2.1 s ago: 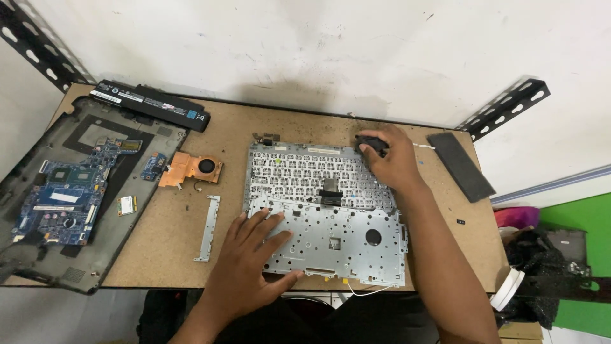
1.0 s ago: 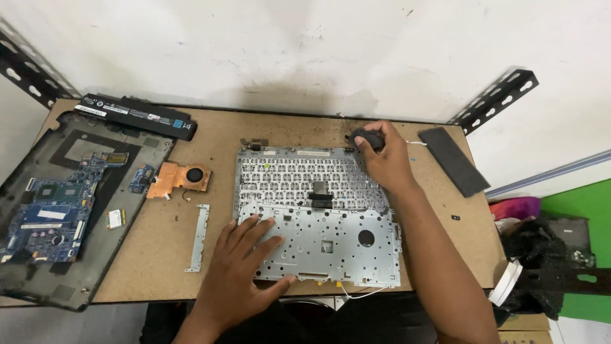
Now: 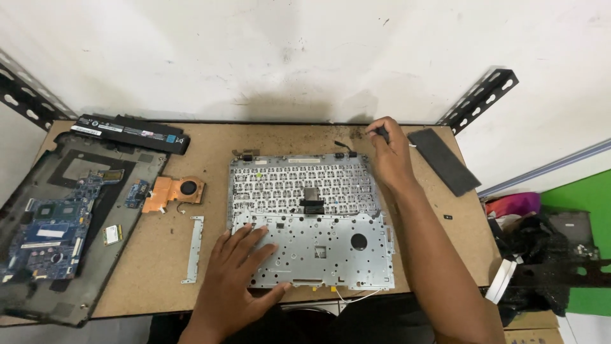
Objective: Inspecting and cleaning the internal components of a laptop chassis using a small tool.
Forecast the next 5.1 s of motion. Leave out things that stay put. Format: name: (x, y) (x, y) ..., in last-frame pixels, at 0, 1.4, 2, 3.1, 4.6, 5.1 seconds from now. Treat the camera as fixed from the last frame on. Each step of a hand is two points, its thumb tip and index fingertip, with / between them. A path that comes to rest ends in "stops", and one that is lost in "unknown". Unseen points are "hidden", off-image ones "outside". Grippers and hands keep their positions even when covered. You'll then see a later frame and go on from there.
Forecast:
small black foam sponge: (380, 133) (378, 139) (381, 134) (387, 134) (365, 148) (371, 146)
right hand: (376, 135)/(366, 135) (365, 135)/(372, 141) (375, 129)/(371, 132) (374, 133)/(379, 127) (362, 150)/(361, 145) (366, 152)/(362, 146)

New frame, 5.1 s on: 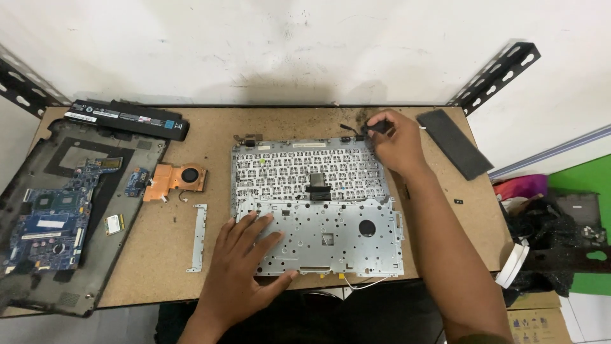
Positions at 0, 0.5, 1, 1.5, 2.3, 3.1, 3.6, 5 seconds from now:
small black foam sponge: (377, 127) (373, 131) (353, 130) (350, 137) (348, 135) (347, 134) (350, 132) (358, 131)
right hand: (372, 134)/(368, 127) (366, 135)/(366, 131) (354, 138)/(356, 123) (351, 144)/(350, 133) (348, 143)/(349, 129) (348, 141)/(349, 128) (356, 141)/(348, 124) (370, 129)/(354, 131)

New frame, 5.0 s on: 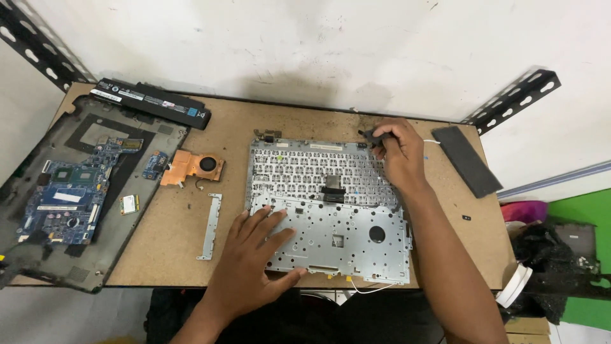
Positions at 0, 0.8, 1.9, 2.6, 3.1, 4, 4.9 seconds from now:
small black foam sponge: (377, 139) (397, 137) (379, 135) (376, 136) (382, 131) (379, 138) (383, 145)
right hand: (389, 138)/(374, 138) (382, 133)/(393, 136) (376, 136)/(372, 124) (373, 144)/(367, 126) (374, 139)/(377, 120) (378, 149)/(372, 128) (375, 153)/(375, 140)

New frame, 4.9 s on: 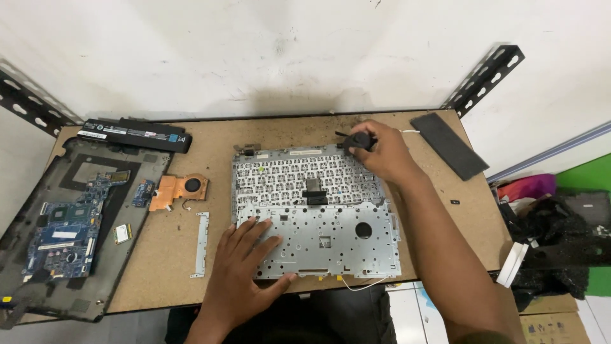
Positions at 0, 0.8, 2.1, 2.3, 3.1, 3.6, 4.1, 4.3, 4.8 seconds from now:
small black foam sponge: (358, 141) (367, 134) (368, 130) (367, 131) (364, 134) (381, 124) (379, 128) stops
right hand: (352, 151)/(349, 138) (360, 142)/(364, 130) (359, 133)/(365, 125) (358, 134)/(364, 126) (354, 138)/(360, 127) (371, 126)/(376, 116) (369, 130)/(372, 125) (372, 132)/(373, 124) (369, 134)/(369, 133)

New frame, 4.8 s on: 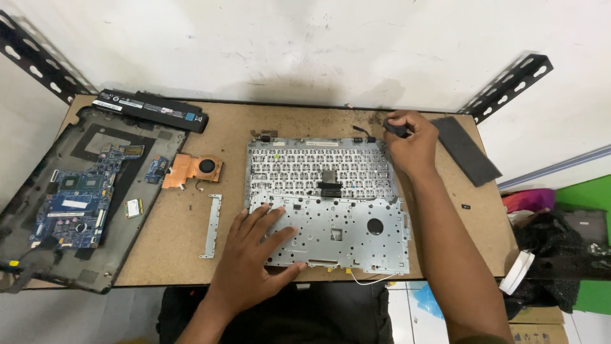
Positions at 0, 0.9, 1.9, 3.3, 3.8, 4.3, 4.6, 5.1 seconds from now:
small black foam sponge: (396, 129) (382, 123) (383, 134) (388, 129) (385, 133) (381, 137) (387, 129) (378, 119)
right hand: (387, 131)/(388, 130) (379, 127)/(378, 116) (383, 138)/(377, 132) (386, 132)/(380, 119) (384, 135)/(375, 125) (376, 141)/(368, 134) (389, 131)/(379, 119) (384, 125)/(376, 112)

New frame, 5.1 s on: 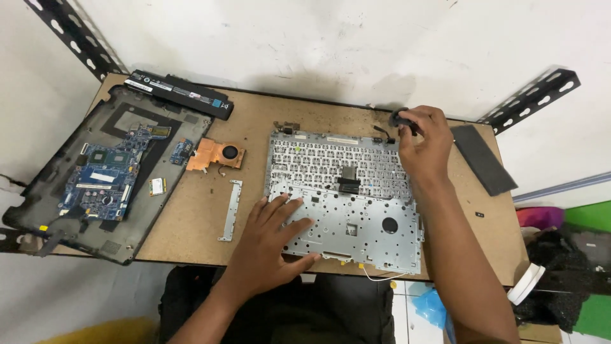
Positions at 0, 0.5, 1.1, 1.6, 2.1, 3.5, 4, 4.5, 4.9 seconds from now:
small black foam sponge: (402, 120) (407, 116) (346, 131) (343, 129) (313, 123) (316, 124) (307, 120) (281, 123) (281, 125)
right hand: (407, 127)/(401, 113) (404, 121)/(399, 112) (345, 139)/(339, 125) (344, 138)/(331, 128) (312, 130)/(306, 119) (316, 134)/(307, 128) (310, 128)/(304, 118) (281, 130)/(274, 123) (281, 134)/(273, 126)

